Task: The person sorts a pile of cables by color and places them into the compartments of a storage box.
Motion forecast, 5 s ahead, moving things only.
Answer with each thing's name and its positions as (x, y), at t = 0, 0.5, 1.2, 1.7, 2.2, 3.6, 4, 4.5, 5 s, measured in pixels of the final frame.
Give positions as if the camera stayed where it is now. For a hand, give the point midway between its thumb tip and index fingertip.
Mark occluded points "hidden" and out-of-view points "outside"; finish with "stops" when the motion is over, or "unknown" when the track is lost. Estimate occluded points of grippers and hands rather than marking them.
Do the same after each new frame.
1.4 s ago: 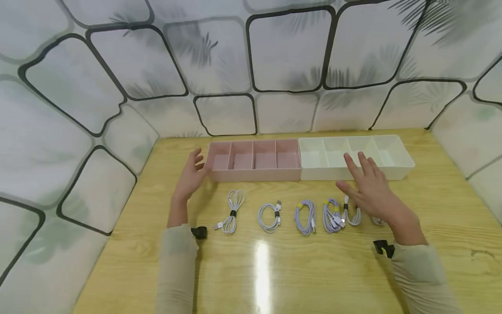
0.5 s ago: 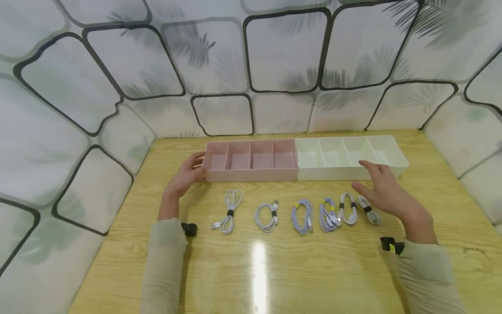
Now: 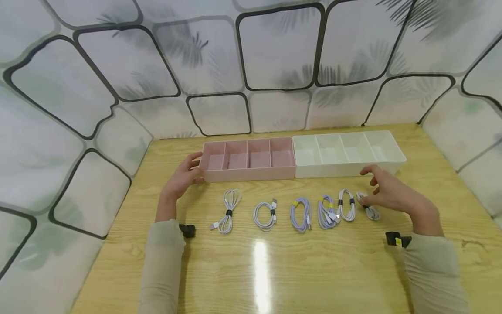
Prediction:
small white cable bundle with black tie: (368, 207) (368, 206) (372, 205) (366, 201) (358, 195) (319, 180) (306, 177) (288, 172) (270, 162)
right hand: (357, 187) (360, 194) (361, 196) (360, 190) (354, 185) (320, 169) (307, 166) (291, 161) (275, 152)

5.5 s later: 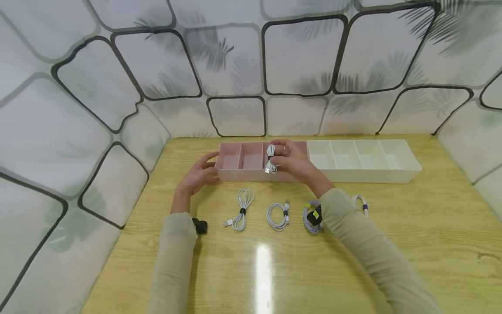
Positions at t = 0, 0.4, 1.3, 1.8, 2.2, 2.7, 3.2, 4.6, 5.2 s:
small white cable bundle with black tie: (271, 159) (260, 155) (247, 154) (241, 154) (238, 155) (238, 155) (236, 155) (226, 162) (226, 162)
right hand: (271, 152) (260, 149) (248, 148) (240, 149) (238, 149) (239, 150) (236, 149) (240, 145) (244, 145)

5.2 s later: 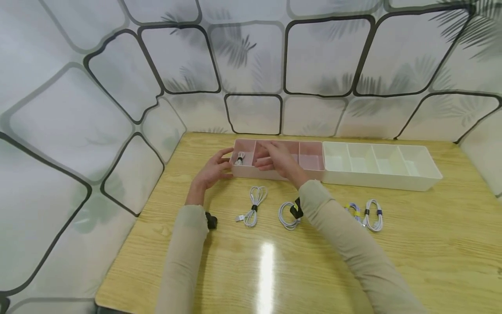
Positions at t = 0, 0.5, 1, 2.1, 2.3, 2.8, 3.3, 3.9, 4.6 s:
right hand: (261, 143) (271, 145) (287, 149) (323, 156) (331, 157) (348, 162) (363, 169) (370, 184) (373, 201)

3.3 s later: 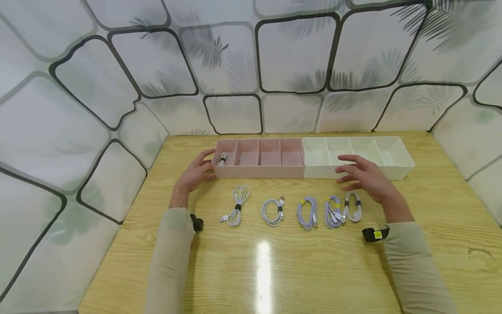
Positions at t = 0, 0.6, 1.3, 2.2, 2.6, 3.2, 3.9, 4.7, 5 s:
white cable with black and blue ties: (353, 207) (353, 207) (354, 206) (357, 208) (359, 205) (360, 200) (356, 195) (341, 191) (337, 188)
right hand: (339, 163) (346, 177) (350, 193) (354, 198) (353, 199) (355, 191) (354, 187) (343, 184) (337, 181)

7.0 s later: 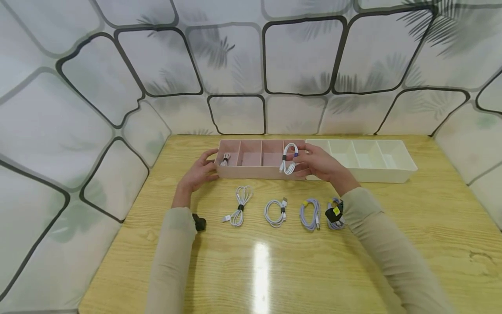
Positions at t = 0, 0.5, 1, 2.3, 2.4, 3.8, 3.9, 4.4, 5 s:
white cable with black and blue ties: (289, 159) (280, 157) (268, 154) (255, 152) (256, 151) (252, 160) stops
right hand: (291, 153) (280, 153) (271, 150) (257, 147) (257, 146) (261, 146) (262, 146) (269, 147) (276, 159)

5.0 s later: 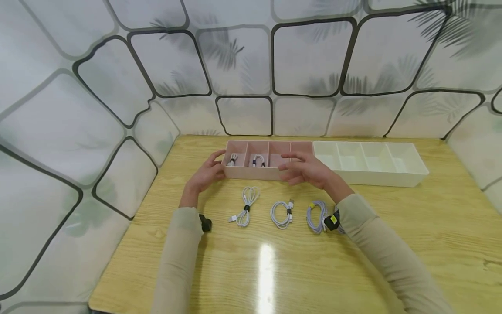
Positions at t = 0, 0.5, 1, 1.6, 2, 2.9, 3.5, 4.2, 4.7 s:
right hand: (283, 160) (286, 177) (282, 194) (279, 201) (280, 201) (281, 204) (276, 205) (275, 207) (276, 200)

